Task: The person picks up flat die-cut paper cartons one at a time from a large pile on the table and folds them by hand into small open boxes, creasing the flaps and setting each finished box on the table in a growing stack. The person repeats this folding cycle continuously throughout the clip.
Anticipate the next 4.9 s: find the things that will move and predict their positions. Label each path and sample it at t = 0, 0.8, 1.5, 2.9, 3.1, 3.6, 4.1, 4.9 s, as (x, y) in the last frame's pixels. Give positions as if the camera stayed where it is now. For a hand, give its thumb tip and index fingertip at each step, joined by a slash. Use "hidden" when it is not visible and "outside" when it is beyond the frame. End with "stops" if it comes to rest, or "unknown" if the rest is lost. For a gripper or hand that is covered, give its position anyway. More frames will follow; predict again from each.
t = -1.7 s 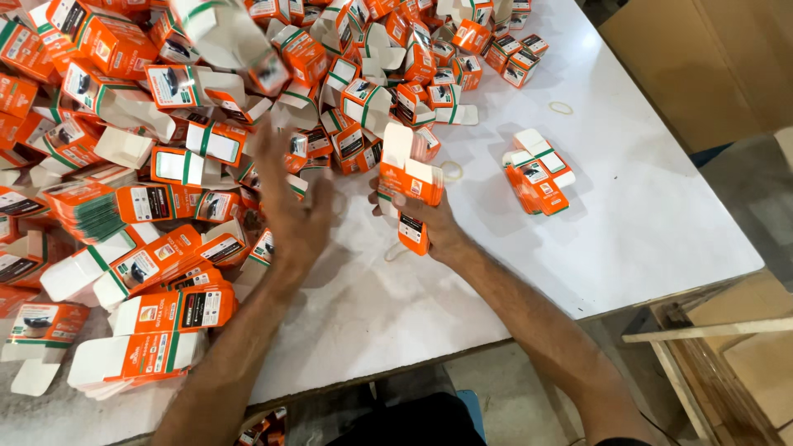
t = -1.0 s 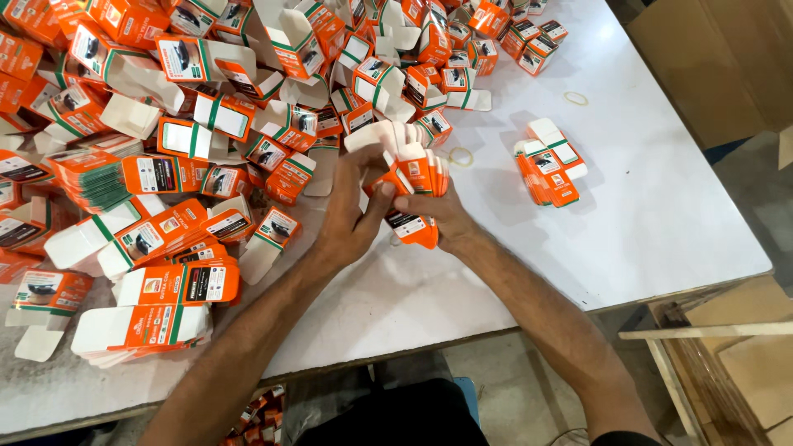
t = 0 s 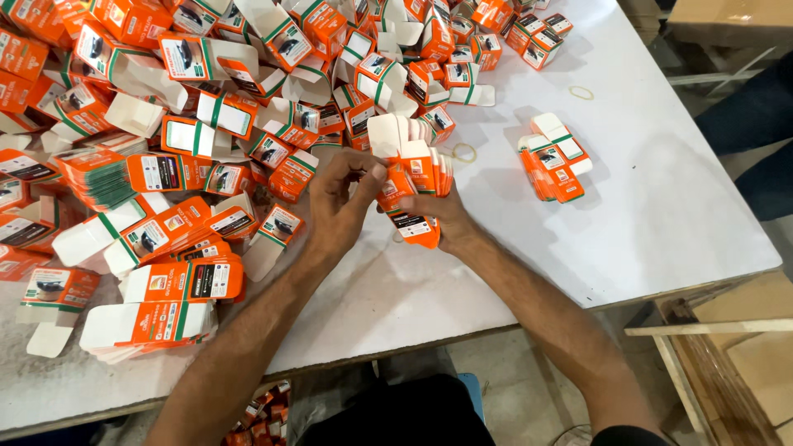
small orange carton: hidden hidden (395, 182) (403, 201) (403, 196) (384, 173) (348, 111) hidden
left hand: (380, 170)/(381, 168) (345, 161)/(328, 106) (392, 178)/(382, 156) (381, 170)/(377, 162) (375, 167)/(384, 164) (384, 163)/(363, 161) (393, 180)/(386, 179) (376, 168)/(361, 137)
right hand: (404, 202)/(391, 170) (400, 197)/(388, 159) (400, 193)/(398, 160) (407, 208)/(395, 166) (408, 194)/(397, 163) (389, 204)/(406, 144) (414, 191)/(390, 162) (383, 216)/(393, 157)

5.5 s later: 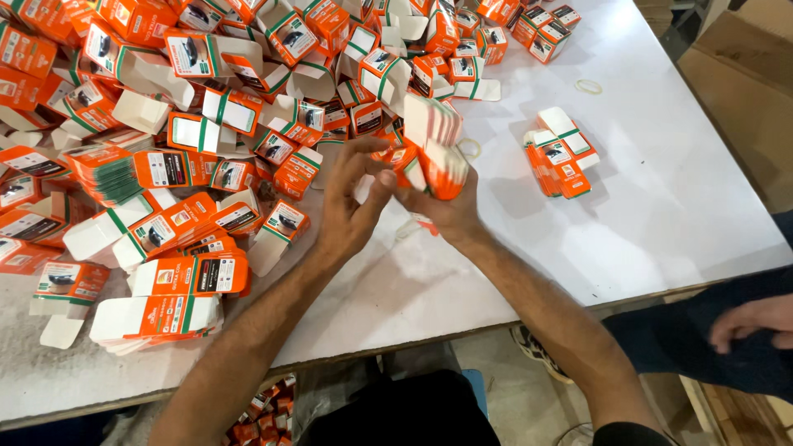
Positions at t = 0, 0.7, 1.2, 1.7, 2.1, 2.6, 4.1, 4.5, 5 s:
stack of flat orange cartons: (437, 155) (424, 176) (428, 154) (432, 160) (435, 152) (423, 184) (432, 161) (434, 158) (428, 154)
small orange carton: (399, 164) (203, 60) stops
small orange carton: hidden hidden (391, 170) (405, 192) (396, 169) (229, 23) stops
small orange carton: hidden hidden hidden hidden hidden hidden (405, 192) (413, 198) outside
left hand: (389, 173)/(388, 172) (387, 173)/(380, 172) (386, 155)/(398, 183) (383, 170)/(381, 157) (396, 174)/(383, 175) (400, 178)/(392, 164) (381, 171)/(376, 163) (391, 178)/(394, 176) (313, 136)/(287, 95)
right hand: (397, 189)/(407, 149) (419, 182)/(393, 160) (394, 203)/(404, 146) (409, 193)/(402, 149) (401, 194)/(413, 142) (403, 204)/(386, 169) (409, 194)/(403, 152) (410, 186)/(407, 153) (403, 181)/(399, 143)

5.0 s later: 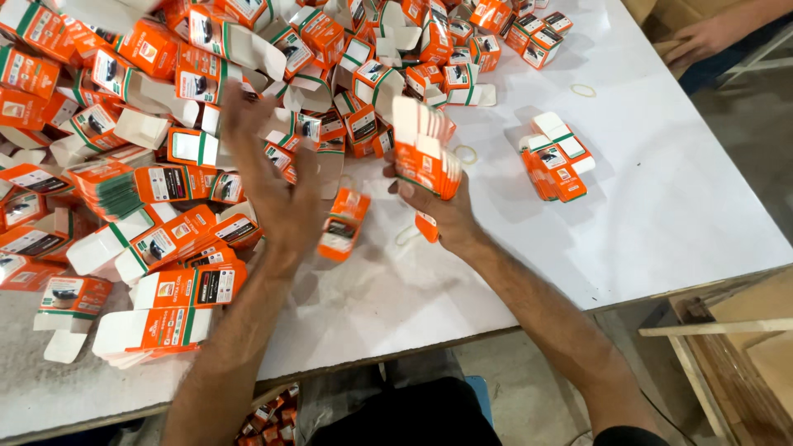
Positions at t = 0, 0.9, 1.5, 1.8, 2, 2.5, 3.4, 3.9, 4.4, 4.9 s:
stack of flat orange cartons: (426, 161) (436, 162) (432, 165) (430, 164) (435, 163) (431, 165) (430, 168) (420, 180) (432, 167) (429, 170)
small orange carton: hidden (395, 166) (408, 197) (408, 198) (411, 197) (390, 179) hidden hidden hidden hidden
small orange carton: hidden hidden hidden hidden hidden hidden (401, 193) (386, 193) (401, 199) (216, 49)
left hand: (313, 146)/(285, 107) (389, 180)/(379, 157) (384, 177)/(382, 168) (381, 176)/(379, 171) (394, 184)/(386, 176) (399, 182)/(382, 185) (385, 178)/(379, 152) (368, 171)/(361, 153) (370, 169)/(376, 165) (308, 140)/(284, 121)
right hand: (402, 189)/(398, 151) (398, 207)/(402, 157) (412, 201)/(404, 162) (412, 193)/(404, 159) (411, 193)/(406, 164) (401, 201)/(409, 157) (419, 191)/(395, 166) (384, 223)/(400, 159) (411, 194)/(399, 159) (403, 192)/(394, 154)

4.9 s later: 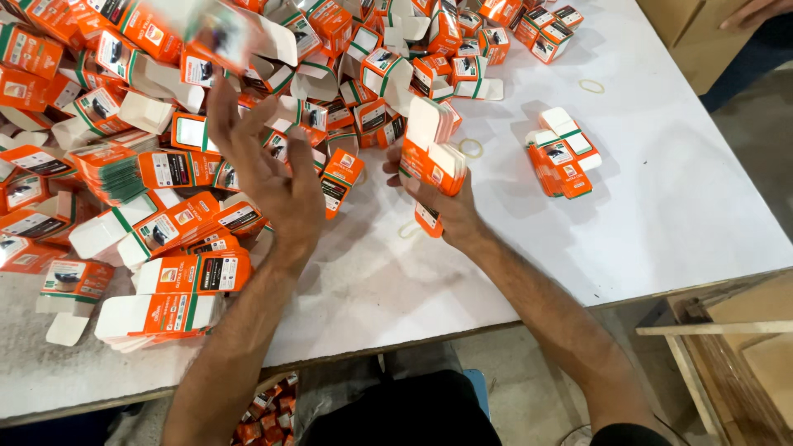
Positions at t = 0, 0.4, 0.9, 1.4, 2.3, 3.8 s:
stack of flat orange cartons: (432, 164) (426, 184) (432, 154) (435, 160) (423, 168) (438, 159)
small orange carton: (221, 35) (51, 132) (51, 132) (51, 132) (51, 132) hidden
small orange carton: hidden hidden (395, 160) (409, 191) (121, 40) hidden
left hand: (311, 130)/(288, 110) (394, 187)/(393, 178) (389, 171)/(390, 177) (388, 177)/(388, 165) (390, 166)/(378, 131) (385, 171)/(387, 159)
right hand: (406, 185)/(397, 147) (417, 188)/(391, 171) (398, 201)/(405, 152) (410, 191)/(405, 150) (412, 189)/(398, 156) (409, 195)/(403, 151)

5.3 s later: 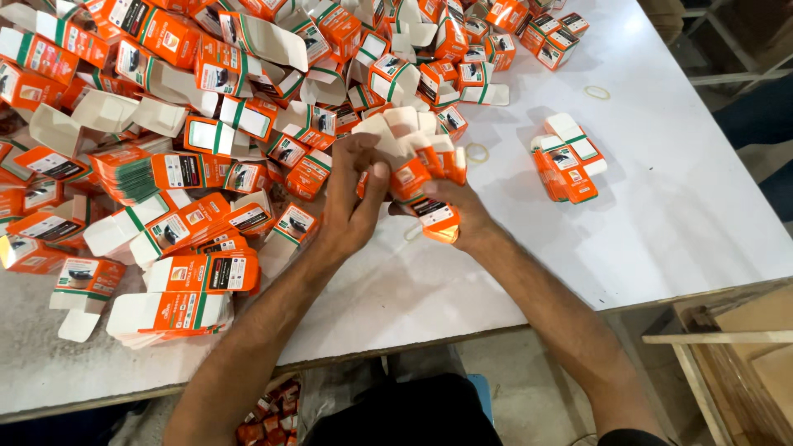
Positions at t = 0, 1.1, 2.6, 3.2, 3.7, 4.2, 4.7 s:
stack of flat orange cartons: (436, 164) (438, 158) (437, 160) (441, 161) (443, 158) (431, 188) (447, 160)
small orange carton: (409, 180) (413, 192) (61, 69) stops
small orange carton: hidden hidden (402, 169) (413, 195) (385, 156) hidden hidden
left hand: (383, 168)/(376, 147) (387, 172)/(392, 170) (390, 168)/(395, 188) (385, 166)/(389, 163) (366, 149)/(351, 153) (406, 185)/(397, 176) (397, 171)/(398, 159)
right hand: (424, 184)/(400, 170) (417, 187)/(414, 155) (402, 206)/(412, 150) (419, 192)/(412, 155) (408, 195)/(418, 148) (418, 188)/(399, 173) (414, 189)/(414, 149)

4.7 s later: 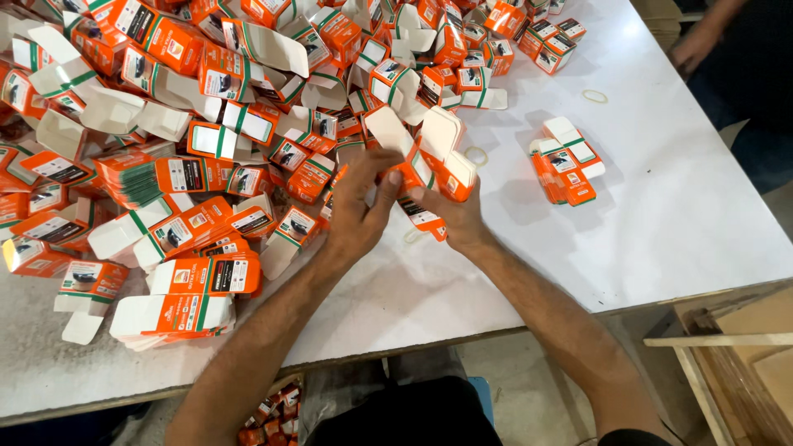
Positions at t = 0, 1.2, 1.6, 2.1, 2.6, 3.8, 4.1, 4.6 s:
stack of flat orange cartons: (446, 164) (445, 164) (431, 181) (433, 170) (431, 178) (429, 187) (444, 169) (432, 178)
small orange carton: (411, 180) (407, 174) (193, 16) stops
small orange carton: hidden hidden hidden hidden hidden hidden (414, 177) (400, 187)
left hand: (396, 174)/(398, 163) (405, 175)/(384, 176) (399, 189)/(407, 153) (396, 180)/(394, 144) (389, 179)/(377, 151) (393, 198)/(406, 162) (384, 172)/(374, 172) (373, 161)/(385, 169)
right hand: (413, 192)/(413, 153) (405, 197)/(413, 156) (416, 190)/(399, 165) (406, 200)/(403, 159) (395, 212)/(401, 163) (408, 198)/(391, 179) (436, 176)/(403, 163) (398, 210)/(408, 162)

